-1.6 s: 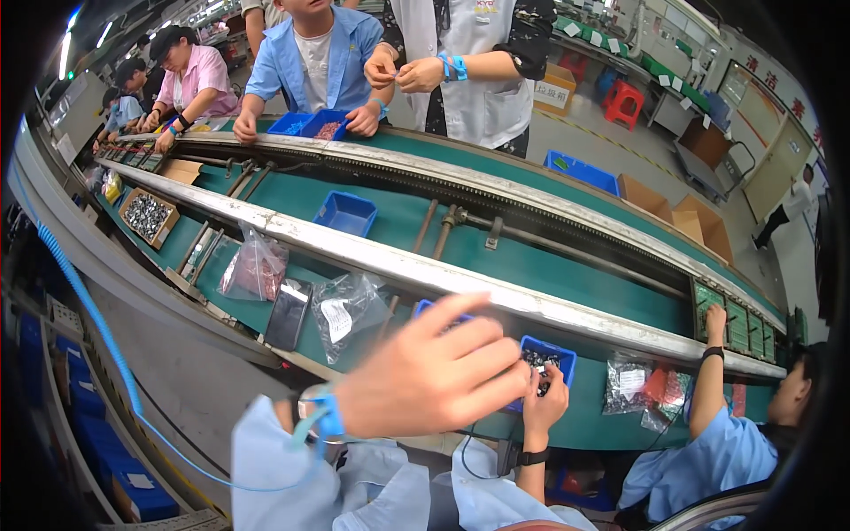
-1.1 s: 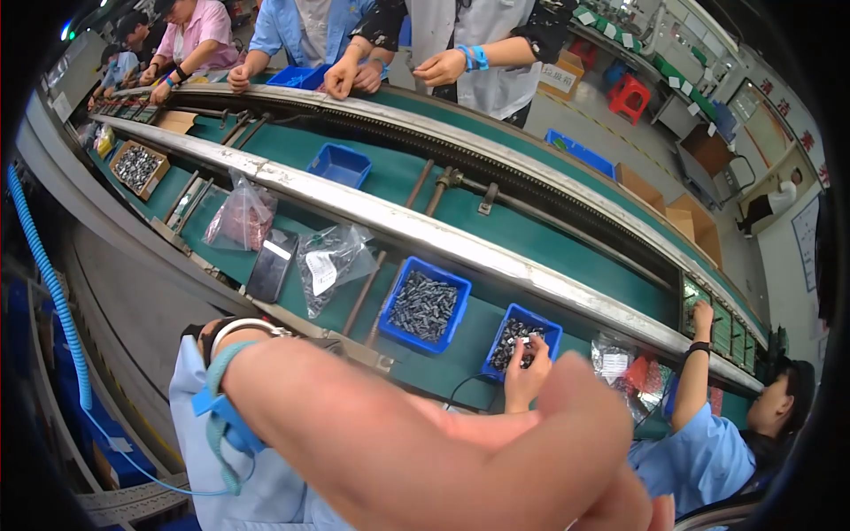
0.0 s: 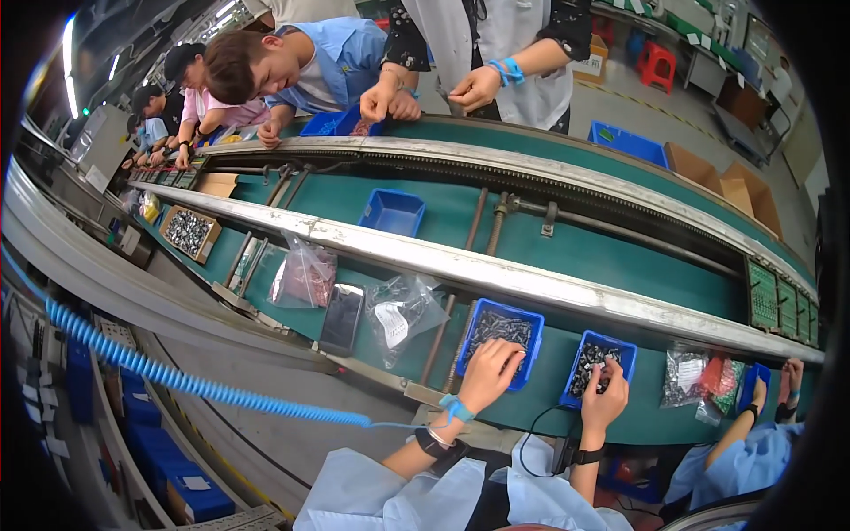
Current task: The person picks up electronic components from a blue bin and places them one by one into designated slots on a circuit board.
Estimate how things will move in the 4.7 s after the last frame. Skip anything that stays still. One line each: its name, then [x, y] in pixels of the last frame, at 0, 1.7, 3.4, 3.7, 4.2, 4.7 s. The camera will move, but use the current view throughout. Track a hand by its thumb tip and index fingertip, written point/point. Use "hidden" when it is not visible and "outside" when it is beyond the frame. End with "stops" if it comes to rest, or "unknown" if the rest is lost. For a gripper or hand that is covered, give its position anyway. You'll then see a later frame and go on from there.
small silver and black component: [600, 365] [599, 366] [572, 360] [581, 358] hidden hidden
left hand: [523, 356]/[521, 353] [524, 354]/[524, 350] [479, 342]/[482, 336] [489, 344]/[490, 337] [490, 349]/[493, 340] [491, 349]/[495, 343]
right hand: [597, 367]/[607, 361] [597, 369]/[606, 363] [563, 363]/[571, 356] [577, 364]/[581, 356] stops

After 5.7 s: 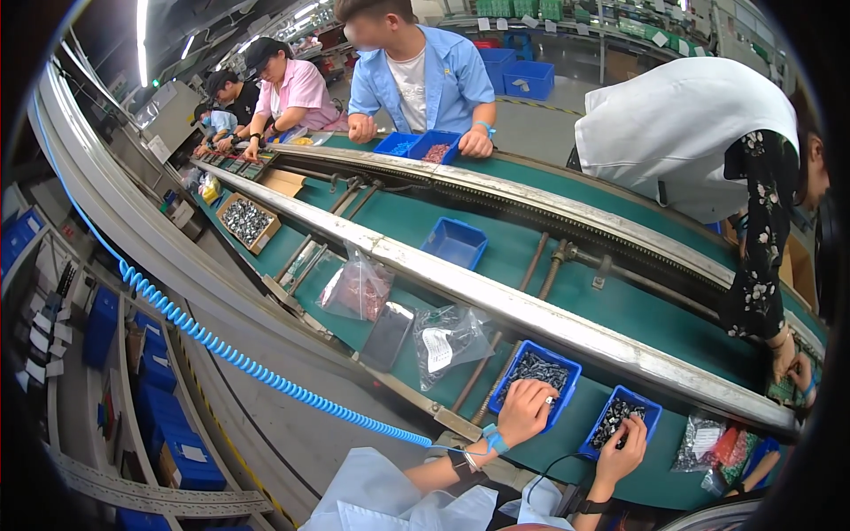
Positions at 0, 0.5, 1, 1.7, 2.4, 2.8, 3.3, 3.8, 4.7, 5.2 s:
right hand: [625, 428]/[626, 424] [624, 426]/[627, 419] [600, 419]/[606, 417] [600, 417]/[606, 416] [608, 424]/[614, 422] [630, 419]/[631, 414] [628, 425]/[627, 420] [626, 433]/[624, 425] [620, 426]/[620, 420] [614, 429]/[615, 421]

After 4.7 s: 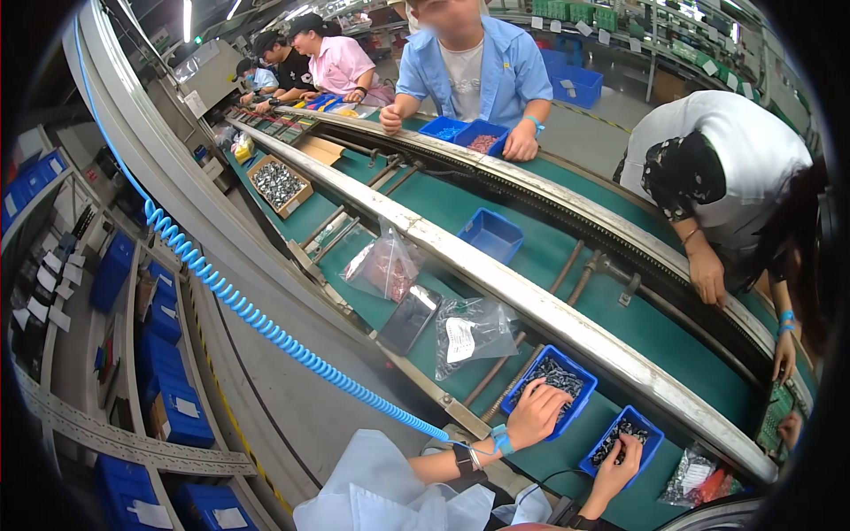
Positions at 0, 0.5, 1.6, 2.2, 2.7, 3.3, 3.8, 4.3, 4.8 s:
left hand: [563, 403]/[568, 399] [566, 410]/[568, 403] [545, 394]/[546, 388] [547, 397]/[549, 392] [552, 403]/[559, 397] [561, 407]/[563, 402] [563, 409]/[566, 406] [554, 404]/[561, 398] [551, 398]/[553, 390]

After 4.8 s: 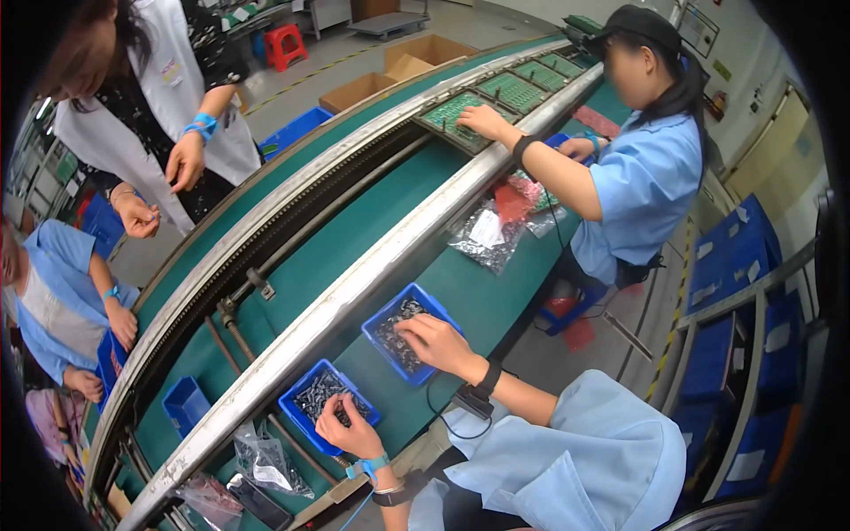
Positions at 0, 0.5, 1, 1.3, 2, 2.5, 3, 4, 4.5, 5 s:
small silver and black component: [397, 329] [398, 326] [398, 331] [396, 320] [336, 214] [336, 220] [329, 221] stops
small silver and black component: [340, 397] [322, 391] [335, 396] [332, 397] [279, 390] [277, 391] [279, 391] [313, 245] [327, 212] [324, 221]
left hand: [342, 399]/[335, 395] [336, 398]/[325, 392] [338, 399]/[330, 394] [336, 406]/[329, 398] [277, 401]/[272, 389] [277, 397]/[271, 386] [277, 396]/[272, 385] [307, 257]/[302, 249] [322, 215]/[318, 215] [321, 225]/[319, 224]
right hand: [403, 334]/[399, 326] [403, 334]/[398, 323] [401, 339]/[398, 325] [398, 329]/[395, 314] [343, 222]/[337, 208] [346, 223]/[339, 211] [343, 221]/[335, 211] [428, 350]/[427, 341] [409, 348]/[406, 342] [408, 340]/[400, 332]

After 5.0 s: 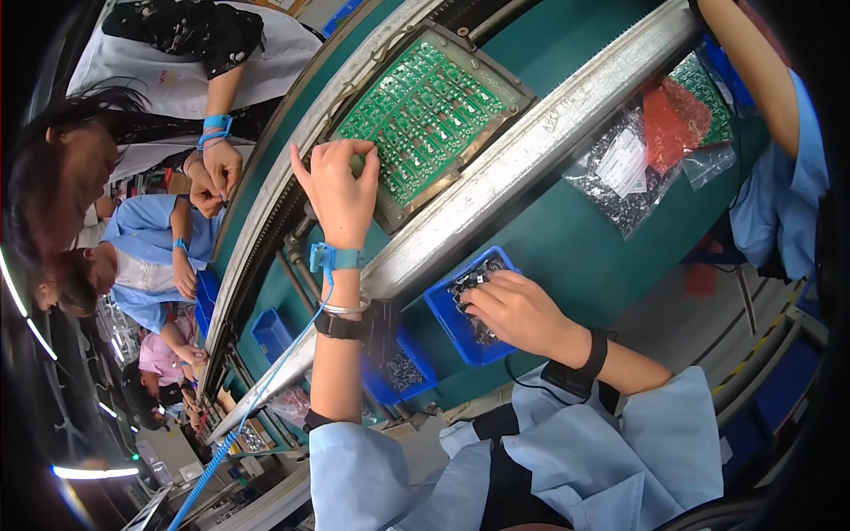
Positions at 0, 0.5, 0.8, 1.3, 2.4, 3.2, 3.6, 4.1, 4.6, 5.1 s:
small silver and black component: hidden [462, 303] [465, 307] [395, 133] [391, 141] stops
small silver and black component: hidden hidden hidden hidden hidden [372, 314] [356, 243] [388, 136] stops
left hand: [371, 154]/[367, 154] [371, 157]/[371, 157] [373, 160]/[374, 153] [507, 334]/[507, 316] [481, 314]/[491, 303] [411, 275]/[424, 268] [449, 286]/[454, 272] [517, 308]/[518, 293] [522, 299]/[517, 294] [470, 319]/[477, 293]
right hand: [480, 311]/[472, 301] [480, 322]/[467, 311] [474, 320]/[469, 306] [402, 146]/[391, 126] [400, 145]/[382, 125] [440, 298]/[404, 284] [426, 218]/[401, 204] [423, 119]/[412, 112] stops

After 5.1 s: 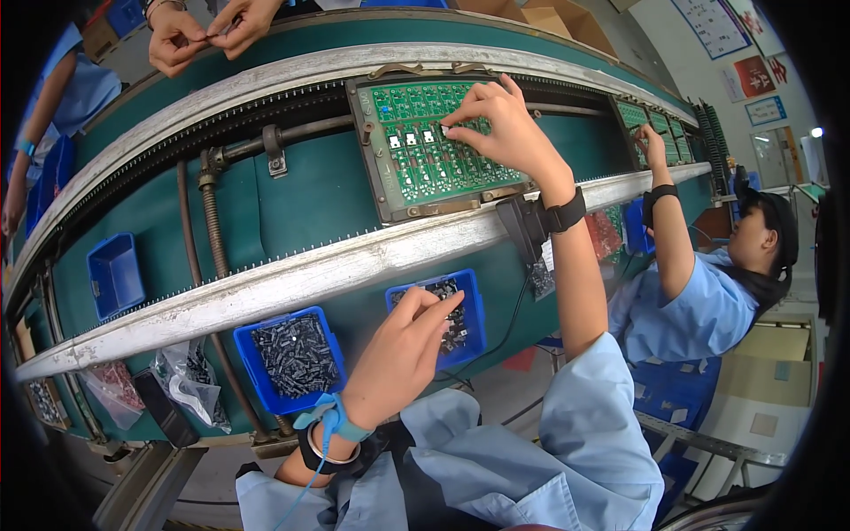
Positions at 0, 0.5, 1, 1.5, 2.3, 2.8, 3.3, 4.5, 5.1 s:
small silver and black component: hidden [391, 297] [333, 272] [469, 158] [438, 125] [442, 126] [448, 133] [456, 134] [456, 134]
small silver and black component: hidden hidden hidden hidden hidden [409, 310] [431, 322] [469, 127] [471, 131]
left hand: [447, 326]/[457, 304] [380, 307]/[386, 288] [332, 282]/[327, 263] [454, 171]/[449, 158] [428, 123]/[427, 118] [432, 122]/[431, 119] [435, 130]/[437, 128] [444, 334]/[455, 315] [470, 335]/[467, 327]
right hand: [452, 136]/[450, 127] [453, 133]/[450, 126] [454, 135]/[445, 125] [447, 362]/[448, 350] [413, 340]/[412, 335] [418, 335]/[409, 317] [433, 336]/[423, 312] [477, 135]/[467, 114] [479, 137]/[471, 122]

